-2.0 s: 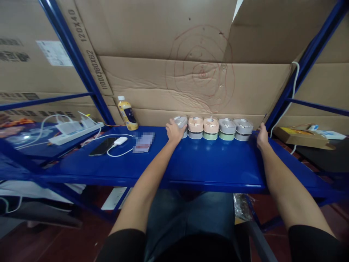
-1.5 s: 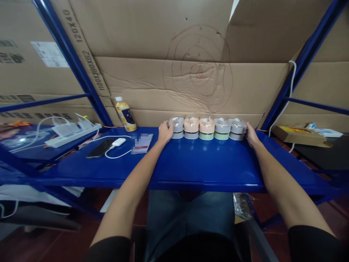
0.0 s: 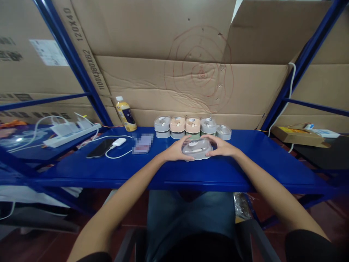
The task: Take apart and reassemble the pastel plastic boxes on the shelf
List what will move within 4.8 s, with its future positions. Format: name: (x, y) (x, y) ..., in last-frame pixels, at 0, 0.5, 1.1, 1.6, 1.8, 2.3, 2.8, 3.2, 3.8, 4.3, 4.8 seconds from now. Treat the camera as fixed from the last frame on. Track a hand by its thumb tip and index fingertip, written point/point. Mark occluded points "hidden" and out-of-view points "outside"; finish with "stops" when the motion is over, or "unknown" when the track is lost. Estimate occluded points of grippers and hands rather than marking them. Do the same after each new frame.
gray plastic soap box: (197, 150) (198, 153) (196, 149) (180, 140) (184, 139) (198, 152) (198, 153) (199, 153) (198, 153) (203, 157) (249, 141)
clear plastic lid: (197, 146) (198, 148) (220, 139) (217, 144) (217, 143) (219, 137) (198, 149) (198, 149) (198, 150) (204, 154) (249, 138)
left hand: (194, 160)/(193, 135) (198, 164)/(197, 137) (193, 151)/(194, 149) (179, 145)/(176, 146) (182, 145)/(181, 144) (196, 160)/(196, 150) (198, 163)/(194, 139) (199, 164)/(194, 140) (198, 165)/(194, 140) (198, 168)/(198, 141) (196, 154)/(195, 145)
right hand: (206, 156)/(200, 138) (196, 162)/(192, 140) (213, 143)/(212, 139) (215, 152)/(212, 142) (214, 149)/(213, 141) (211, 145)/(211, 134) (197, 159)/(194, 142) (196, 160)/(193, 142) (196, 160)/(193, 143) (203, 168)/(202, 146) (243, 136)/(254, 135)

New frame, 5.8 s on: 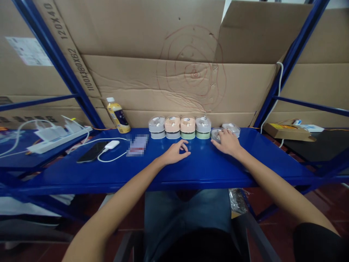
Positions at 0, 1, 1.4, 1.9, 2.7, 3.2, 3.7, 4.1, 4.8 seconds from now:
gray plastic soap box: (217, 135) (192, 151) (181, 141) (193, 152) (193, 154) (196, 154) (220, 140) (216, 131) (217, 131)
clear plastic lid: (217, 133) (205, 137) (210, 138) (211, 137) (194, 151) (196, 152) (220, 138) (217, 128) hidden
left hand: (191, 153)/(190, 145) (191, 157)/(192, 153) (180, 142)/(179, 145) (192, 159)/(192, 155) (194, 167)/(190, 138) (192, 163)/(190, 138) (189, 153)/(188, 141) (189, 153)/(187, 143) (188, 150)/(184, 138)
right hand: (211, 141)/(216, 134) (201, 145)/(201, 133) (204, 138)/(203, 131) (205, 135)/(204, 130) (196, 165)/(185, 145) (200, 168)/(192, 146) (217, 148)/(220, 135) (209, 131)/(216, 124) (207, 127)/(210, 117)

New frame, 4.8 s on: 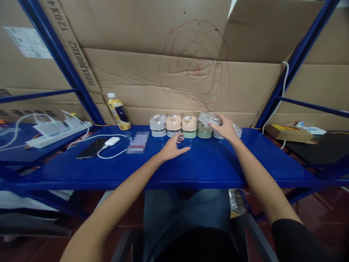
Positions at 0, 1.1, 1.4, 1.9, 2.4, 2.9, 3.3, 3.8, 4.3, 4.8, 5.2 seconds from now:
gray plastic soap box: (209, 119) (193, 150) (192, 146) (183, 140) (194, 148) (193, 149) (197, 146) (233, 122) (236, 124) stops
green plastic soap box: (204, 131) (204, 131) (204, 131) (204, 131) (204, 131) (204, 131) (204, 131) (204, 131) (204, 131) (207, 144) (197, 152)
clear plastic lid: (209, 117) (210, 130) (209, 130) (211, 134) (209, 132) (192, 145) (196, 142) (233, 120) hidden hidden hidden
clear plastic lid: hidden hidden hidden hidden hidden (204, 127) (204, 127) (204, 127) (204, 127) (205, 139) (195, 140)
left hand: (189, 149)/(185, 136) (192, 159)/(192, 142) (191, 152)/(192, 147) (183, 144)/(180, 143) (193, 157)/(193, 144) (194, 160)/(187, 133) (191, 154)/(185, 133) (189, 147)/(184, 133) (189, 147)/(184, 135) (191, 151)/(185, 135) (191, 160)/(190, 134)
right hand: (209, 126)/(212, 116) (203, 135)/(202, 127) (204, 133)/(204, 128) (205, 130)/(204, 130) (202, 134)/(201, 130) (190, 157)/(186, 139) (199, 153)/(194, 136) (227, 124)/(240, 118) (208, 129)/(212, 119) (196, 141)/(207, 132) (199, 153)/(191, 133)

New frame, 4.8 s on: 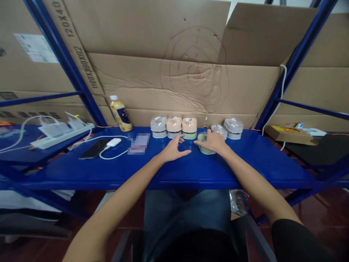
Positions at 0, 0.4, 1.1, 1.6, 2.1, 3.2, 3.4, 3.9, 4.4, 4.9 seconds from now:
green plastic soap box: (206, 144) (193, 151) (183, 137) (193, 150) (193, 152) (216, 122) (216, 123) (218, 125) stops
clear plastic lid: (204, 140) (194, 141) (212, 136) (208, 134) (193, 149) (216, 120) (216, 121) (218, 122) hidden hidden
left hand: (190, 152)/(185, 136) (190, 161)/(190, 135) (181, 139)/(181, 142) (192, 159)/(192, 150) (192, 163)/(189, 135) (186, 145)/(182, 134) (186, 146)/(183, 135) (187, 147)/(184, 136) (185, 146)/(184, 137) (184, 145)/(183, 137)
right hand: (196, 142)/(207, 133) (198, 154)/(191, 134) (208, 132)/(206, 133) (204, 140)/(202, 130) (194, 160)/(184, 144) (211, 127)/(219, 119) (211, 126)/(220, 120) (214, 120)/(220, 119) (187, 136)/(186, 122) (187, 131)/(189, 123)

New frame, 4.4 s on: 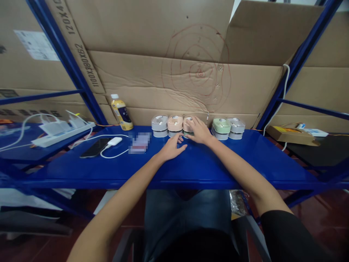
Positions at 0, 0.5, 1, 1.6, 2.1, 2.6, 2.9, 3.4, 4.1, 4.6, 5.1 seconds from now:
peach plastic soap box: (189, 124) (191, 126) (191, 149) (193, 150) (184, 137) (191, 145) (195, 152) (194, 151) (205, 147) (205, 131) (205, 131)
green plastic soap box: (188, 135) (188, 135) (188, 135) (188, 135) (188, 135) (188, 135) (188, 135) (188, 135) (188, 135) (188, 135) (190, 142)
clear plastic lid: hidden (191, 124) (191, 146) (208, 136) (213, 137) (213, 139) (209, 135) (194, 148) (205, 144) (204, 129) (205, 128)
clear plastic lid: hidden hidden (191, 128) (191, 128) (191, 128) (191, 128) (191, 128) (191, 128) (191, 128) (191, 128) (191, 138)
left hand: (186, 146)/(185, 137) (185, 145)/(184, 137) (189, 155)/(187, 136) (192, 158)/(193, 146) (182, 141)/(181, 142) (188, 149)/(188, 144) (193, 159)/(193, 144) (194, 163)/(190, 133) (189, 150)/(188, 139) (188, 149)/(187, 141) (187, 143)/(182, 132)
right hand: (188, 136)/(188, 121) (188, 131)/(190, 123) (195, 156)/(189, 139) (204, 140)/(201, 136) (206, 133)/(206, 136) (206, 134)/(206, 138) (203, 138)/(202, 133) (192, 161)/(189, 142) (205, 158)/(206, 140) (199, 137)/(201, 126) (186, 142)/(193, 137)

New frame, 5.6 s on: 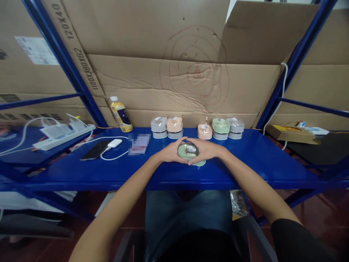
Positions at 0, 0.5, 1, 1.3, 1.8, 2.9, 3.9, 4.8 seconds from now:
green plastic soap box: (190, 153) (191, 149) (181, 138) (192, 149) (192, 151) (192, 150) (190, 131) (190, 131)
peach plastic soap box: (174, 124) (174, 124) (174, 124) (174, 124) (174, 124) (174, 124) (181, 124) (190, 151)
clear plastic lid: (188, 149) (212, 131) (214, 138) (213, 136) (192, 148) (192, 147) (190, 129) (190, 129)
left hand: (188, 164)/(191, 137) (190, 155)/(191, 150) (182, 144)/(179, 140) (190, 155)/(191, 147) (190, 162)/(188, 136) (188, 159)/(187, 137) (180, 134)/(183, 122) (189, 162)/(187, 137)
right hand: (188, 163)/(182, 140) (208, 137)/(208, 127) (206, 136)/(205, 131) (206, 136)/(205, 131) (192, 160)/(186, 141) (196, 166)/(188, 141) (194, 133)/(195, 128) (193, 158)/(189, 139)

